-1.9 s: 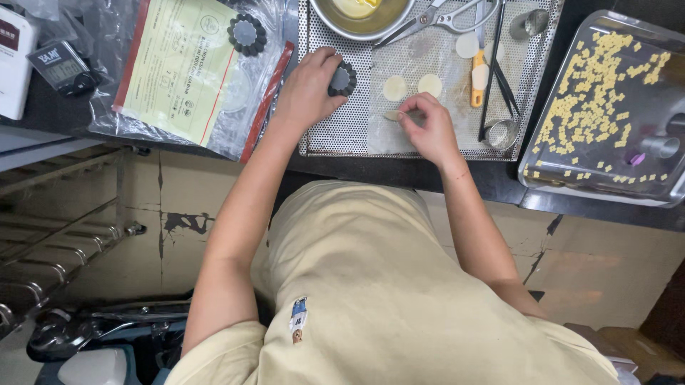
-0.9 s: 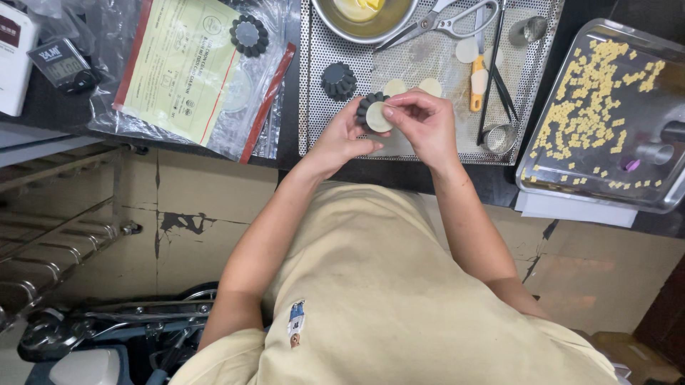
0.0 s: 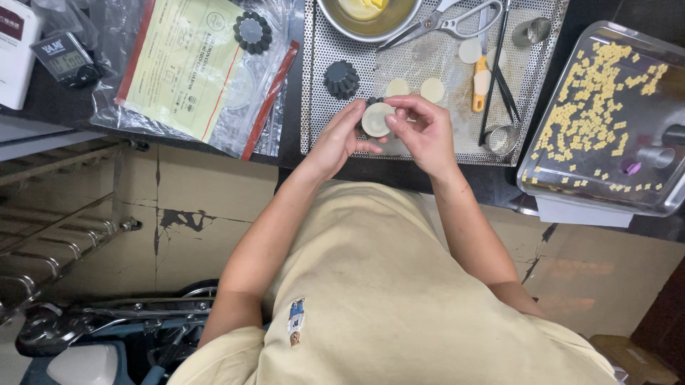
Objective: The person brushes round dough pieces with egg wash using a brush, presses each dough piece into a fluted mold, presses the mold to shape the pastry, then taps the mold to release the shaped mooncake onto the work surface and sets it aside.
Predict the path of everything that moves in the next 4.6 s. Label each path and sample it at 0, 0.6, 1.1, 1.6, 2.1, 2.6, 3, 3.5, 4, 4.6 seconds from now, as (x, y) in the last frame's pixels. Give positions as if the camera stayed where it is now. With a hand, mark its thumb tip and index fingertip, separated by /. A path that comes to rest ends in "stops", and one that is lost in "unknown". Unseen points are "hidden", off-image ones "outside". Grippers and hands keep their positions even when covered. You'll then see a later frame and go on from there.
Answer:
round pale dough disc: (378, 120) (376, 124) (382, 123) (376, 116) (372, 115) (369, 117) (369, 120) (371, 125) stops
left hand: (362, 106)/(382, 107) (380, 121)/(385, 112) (364, 105)/(382, 108) (358, 100)/(378, 103) (364, 120)/(369, 104) (374, 128)/(370, 108) (374, 128)/(370, 111) (375, 127)/(373, 117) (352, 107)/(365, 110) (370, 125)/(372, 115)
right hand: (390, 118)/(388, 102) (389, 118)/(389, 105) (384, 116)/(389, 100) (391, 116)/(389, 99) (381, 138)/(384, 98) (379, 141)/(378, 101) (383, 128)/(379, 104) (384, 112)/(384, 108) (374, 127)/(377, 110) (380, 125)/(379, 111)

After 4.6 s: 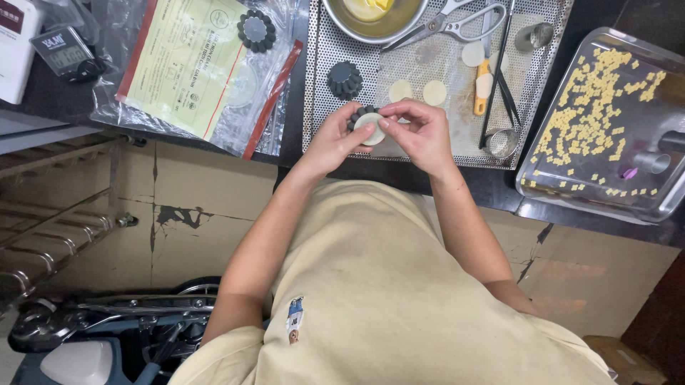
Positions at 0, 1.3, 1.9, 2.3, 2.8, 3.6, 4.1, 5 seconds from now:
dark fluted metal mold: (366, 122) (369, 124) (360, 126) (316, 121) (332, 111) hidden hidden hidden
dark fluted metal mold: (345, 80) (345, 80) (345, 80) (342, 76) (344, 113) (371, 150) (359, 167) (352, 110)
round pale dough disc: (369, 129) (372, 129) (361, 133) (318, 126) (334, 112) hidden hidden hidden
round pale dough disc: (400, 91) (400, 91) (400, 91) (400, 91) (400, 91) (400, 91) (400, 91) (383, 111)
left hand: (372, 125)/(373, 116) (362, 121)/(372, 118) (362, 129)/(364, 121) (323, 123)/(322, 118) (308, 101)/(333, 101) (369, 165)/(363, 146) (362, 179)/(359, 167) (344, 124)/(351, 105)
right hand: (381, 125)/(382, 111) (379, 128)/(382, 112) (376, 119)/(373, 109) (334, 94)/(344, 54) (340, 135)/(353, 89) (374, 163)/(382, 148) (364, 182)/(367, 167) (389, 113)/(389, 105)

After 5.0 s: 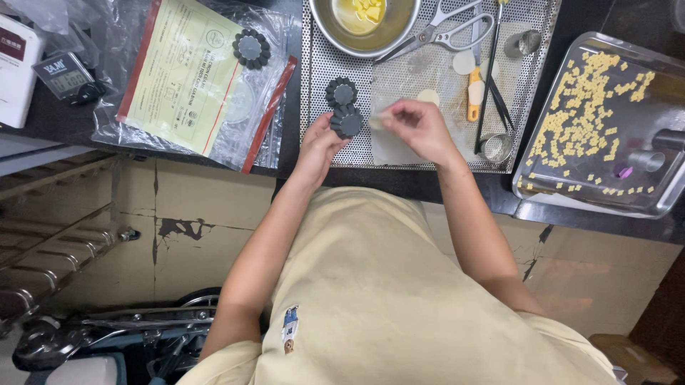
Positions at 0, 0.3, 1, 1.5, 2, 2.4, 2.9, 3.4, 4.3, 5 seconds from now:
dark fluted metal mold: (347, 122) (363, 125) (367, 124) (367, 127) (368, 127) (367, 126) (369, 129) stops
round pale dough disc: (377, 122) (366, 128) (368, 131) (368, 132) (369, 133) (369, 134) (370, 137) (371, 140) (375, 142) (369, 142)
left hand: (340, 136)/(345, 116) (353, 140)/(361, 118) (366, 132)/(368, 123) (351, 122)/(361, 125) (353, 126)/(359, 124) (353, 130)/(362, 121) (351, 132)/(364, 125) (372, 145)/(369, 130) (355, 157)/(365, 130) (370, 147)/(369, 131)
right hand: (383, 123)/(383, 116) (370, 131)/(374, 114) (378, 131)/(380, 107) (376, 133)/(379, 110) (385, 134)/(384, 109) (376, 147)/(382, 111) (389, 143)/(389, 111) (380, 146)/(385, 116) stops

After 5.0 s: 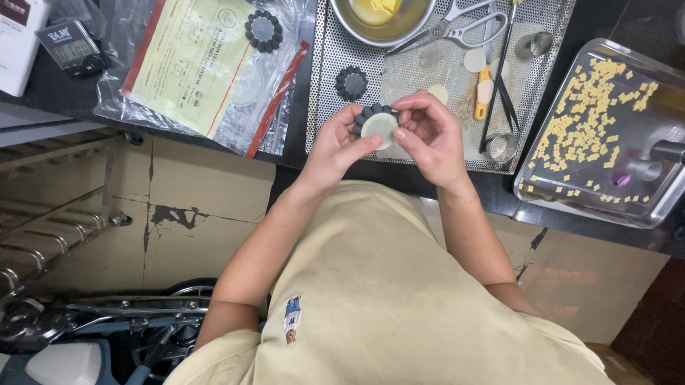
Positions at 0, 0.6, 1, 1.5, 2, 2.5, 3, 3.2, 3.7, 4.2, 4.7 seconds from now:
dark fluted metal mold: (376, 122) (325, 121) (305, 120) (338, 117) hidden hidden hidden hidden hidden hidden hidden
dark fluted metal mold: (351, 83) (351, 83) (353, 82) (348, 115) (367, 138) (377, 164) (371, 153) (349, 131) stops
round pale dough disc: (379, 130) (326, 126) (309, 123) (339, 118) hidden hidden hidden hidden hidden hidden hidden
round pale dough disc: (438, 95) (438, 95) (438, 95) (438, 95) (438, 95) (438, 95) (438, 95) (436, 95) (430, 97) (417, 94) (412, 96)
left hand: (379, 137)/(378, 121) (332, 128)/(328, 116) (303, 121)/(305, 112) (317, 110)/(334, 104) (366, 156)/(364, 136) (385, 187)/(381, 164) (375, 170)/(366, 158) (362, 142)/(351, 125) (358, 96)/(336, 72) (360, 102)/(352, 69) (355, 95)/(349, 64)
right hand: (390, 134)/(394, 108) (364, 109)/(372, 80) (350, 102)/(357, 63) (346, 142)/(353, 96) (365, 158)/(373, 134) (384, 190)/(392, 168) (380, 172)/(386, 156) (420, 107)/(431, 92) (427, 99)/(432, 93) (414, 97)/(415, 93) (414, 95)/(413, 93)

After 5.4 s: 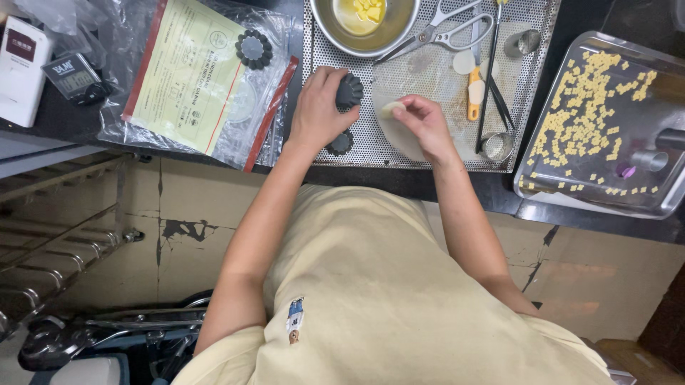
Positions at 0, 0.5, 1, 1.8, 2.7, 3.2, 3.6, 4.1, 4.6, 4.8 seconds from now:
dark fluted metal mold: (348, 91) (349, 94) (344, 90) (371, 112) (384, 130) (394, 131) (388, 132) stops
round pale dough disc: (393, 109) (375, 126) (384, 115) (377, 119) (388, 139) (396, 141) stops
left hand: (355, 108)/(346, 72) (361, 111)/(350, 83) (352, 104)/(337, 79) (354, 110)/(368, 103) (369, 121)/(385, 125) (378, 126)/(390, 127) (394, 145)/(395, 126) (386, 136)/(394, 124) (394, 150)/(398, 127) (395, 153)/(398, 126)
right hand: (395, 111)/(393, 109) (374, 132)/(373, 127) (384, 119)/(384, 114) (380, 120)/(390, 102) (388, 131)/(396, 112) (386, 140)/(401, 110) (403, 133)/(406, 115) (398, 153)/(403, 112) (405, 144)/(407, 115) (404, 157)/(406, 116)

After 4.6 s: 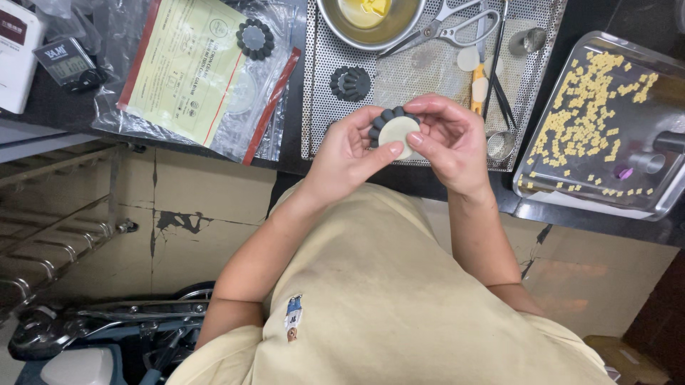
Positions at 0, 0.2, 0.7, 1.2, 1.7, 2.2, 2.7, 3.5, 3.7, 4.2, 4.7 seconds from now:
dark fluted metal mold: (395, 129) (394, 129) (397, 131) (393, 130) (393, 133) (391, 134) (370, 136) (320, 117) (334, 112) (346, 119) (350, 121)
dark fluted metal mold: (351, 83) (351, 83) (351, 83) (351, 83) (351, 83) (351, 83) (351, 83) (364, 83) (363, 115) (424, 97) (371, 130)
round pale dough disc: (399, 137) (398, 137) (401, 140) (396, 137) (396, 140) (396, 142) (372, 139) (323, 118) (338, 115) (350, 124) (353, 125)
left hand: (397, 144)/(400, 121) (397, 148)/(400, 120) (399, 155)/(402, 124) (385, 135)/(395, 121) (396, 153)/(399, 124) (393, 143)/(398, 128) (351, 128)/(365, 128) (298, 116)/(311, 111) (311, 112)/(323, 107) (349, 126)/(346, 118) (346, 132)/(347, 121)
right hand: (408, 139)/(410, 109) (406, 152)/(409, 110) (426, 135)/(415, 109) (419, 145)/(407, 108) (407, 144)/(407, 112) (403, 139)/(405, 115) (371, 136)/(375, 117) (353, 109)/(367, 63) (353, 140)/(371, 90) (398, 117)/(430, 74) (357, 154)/(383, 107)

